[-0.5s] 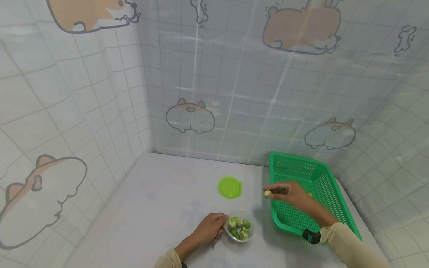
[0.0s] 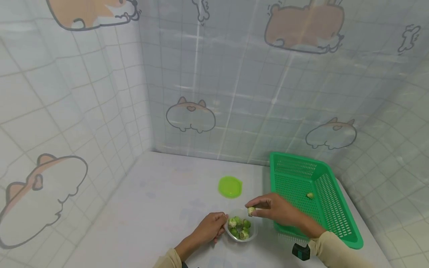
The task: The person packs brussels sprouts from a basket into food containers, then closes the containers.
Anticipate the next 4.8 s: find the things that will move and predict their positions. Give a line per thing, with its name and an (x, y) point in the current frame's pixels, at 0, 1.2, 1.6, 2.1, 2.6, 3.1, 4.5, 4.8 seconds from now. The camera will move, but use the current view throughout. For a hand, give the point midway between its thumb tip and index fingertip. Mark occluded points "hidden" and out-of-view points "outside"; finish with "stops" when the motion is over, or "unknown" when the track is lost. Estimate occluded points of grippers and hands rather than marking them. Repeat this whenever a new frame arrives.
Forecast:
pale green brussels sprout: (251, 211) (238, 226) stops
right hand: (244, 212) (231, 228) (232, 228) (240, 217) (258, 202) (284, 187) (304, 195) (304, 196)

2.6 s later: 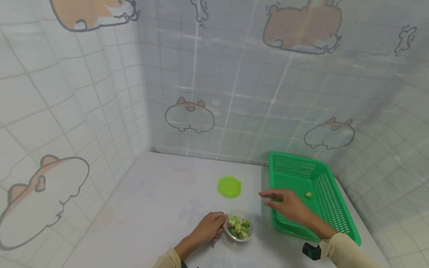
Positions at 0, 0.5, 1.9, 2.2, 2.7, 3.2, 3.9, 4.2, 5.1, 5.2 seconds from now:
pale green brussels sprout: (308, 195) hidden (308, 196) (309, 196) (309, 195) (301, 194) (291, 192) (290, 192) (273, 201) (271, 201)
right hand: (257, 202) (283, 187) (303, 195) (303, 195) (303, 196) (296, 194) (286, 193) (285, 192) (267, 201) (265, 201)

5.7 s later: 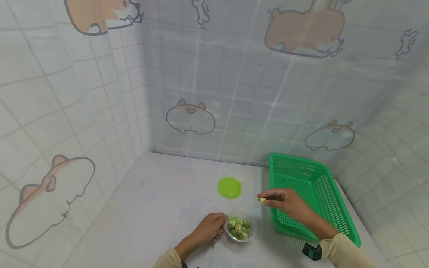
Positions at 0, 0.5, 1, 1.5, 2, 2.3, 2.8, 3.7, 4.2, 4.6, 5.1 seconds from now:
pale green brussels sprout: (262, 200) (252, 206) (244, 214) (241, 219) (239, 220) (238, 220) (238, 220) (242, 223) stops
left hand: (220, 224) (221, 225) (221, 226) (221, 226) (221, 226) (221, 226) (220, 226) (218, 214) (211, 190) (206, 186) (211, 188)
right hand: (256, 202) (246, 208) (236, 217) (234, 222) (232, 225) (232, 225) (232, 225) (236, 204) (239, 187) (240, 191) (239, 192)

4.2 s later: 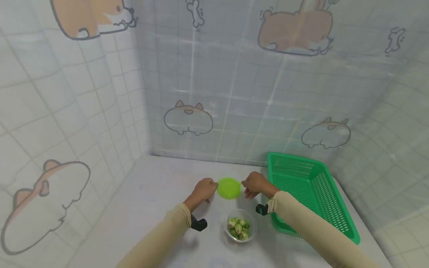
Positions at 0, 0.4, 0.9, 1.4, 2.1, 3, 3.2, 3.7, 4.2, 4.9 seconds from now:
round lime green lid: (229, 188) (229, 188) (230, 187) (231, 188) (233, 189) (241, 209) (243, 215) (242, 222) stops
left hand: (210, 189) (205, 186) (210, 189) (212, 190) (214, 191) (220, 210) (221, 216) (221, 221) (220, 223) (220, 226)
right hand: (238, 186) (239, 190) (238, 191) (238, 192) (241, 193) (250, 210) (251, 220) (251, 225) stops

